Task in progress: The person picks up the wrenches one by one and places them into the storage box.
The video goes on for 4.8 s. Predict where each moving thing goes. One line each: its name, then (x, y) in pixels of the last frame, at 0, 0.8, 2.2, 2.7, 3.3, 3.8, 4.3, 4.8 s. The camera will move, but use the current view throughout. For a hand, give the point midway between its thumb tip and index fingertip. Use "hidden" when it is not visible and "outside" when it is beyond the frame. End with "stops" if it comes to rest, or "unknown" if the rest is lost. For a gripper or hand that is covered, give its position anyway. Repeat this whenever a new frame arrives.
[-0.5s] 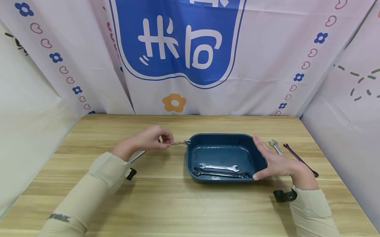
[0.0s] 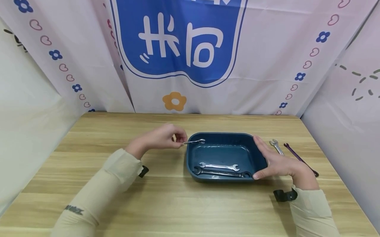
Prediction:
small silver wrench: (189, 142) (209, 146) (217, 156) (217, 159) (216, 159) stops
left hand: (178, 144) (198, 147) (209, 157) stops

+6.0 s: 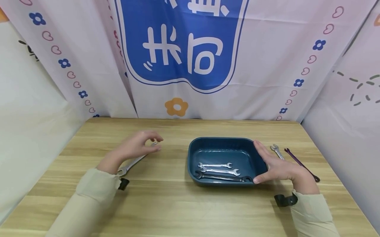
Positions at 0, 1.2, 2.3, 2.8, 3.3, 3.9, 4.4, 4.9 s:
large silver wrench: (138, 159) (140, 159) (140, 158) (140, 161) (142, 160) (142, 161) (143, 157) (147, 152)
left hand: (157, 145) (140, 155) (136, 159) (134, 162) (137, 162) (137, 161) (139, 158) (143, 154)

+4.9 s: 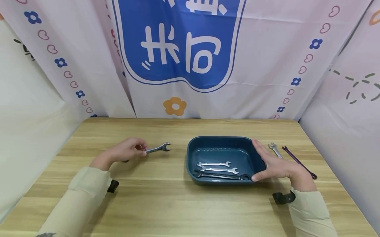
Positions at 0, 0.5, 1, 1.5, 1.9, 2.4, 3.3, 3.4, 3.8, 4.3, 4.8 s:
large silver wrench: (145, 152) (154, 148) (168, 147) (186, 145) (201, 143) (215, 146) (219, 155) (218, 155) (216, 157) (216, 158) (214, 160)
left hand: (142, 154) (151, 150) (164, 148) (182, 147) (196, 145) (209, 148) (214, 156) (214, 156) (212, 157) (212, 158) (209, 154)

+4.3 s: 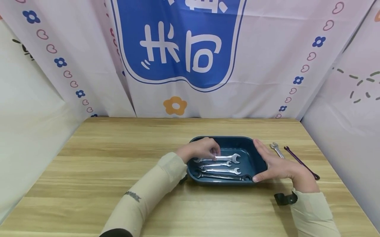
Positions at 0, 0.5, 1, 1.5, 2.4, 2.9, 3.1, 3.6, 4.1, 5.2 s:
left hand: (213, 158) (210, 154) (194, 148) (193, 157) stops

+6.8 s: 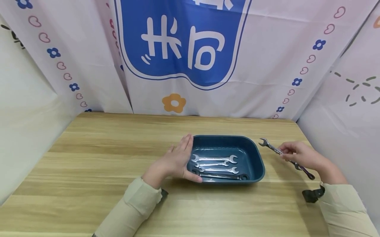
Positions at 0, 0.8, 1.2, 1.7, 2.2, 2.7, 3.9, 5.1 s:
medium silver wrench: (281, 153) (259, 150) (243, 152) (231, 158) (228, 162) (225, 164) stops
right hand: (273, 155) (253, 152) (237, 153) (225, 159) (221, 163) (220, 166) (219, 164) (242, 153)

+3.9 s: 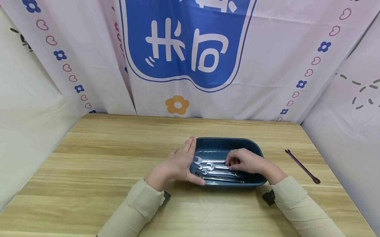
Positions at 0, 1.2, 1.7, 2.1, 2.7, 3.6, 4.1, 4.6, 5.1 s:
right hand: (222, 166) (246, 155) (258, 152) (266, 152) (281, 152) (292, 160) (294, 164) (295, 168) (302, 173)

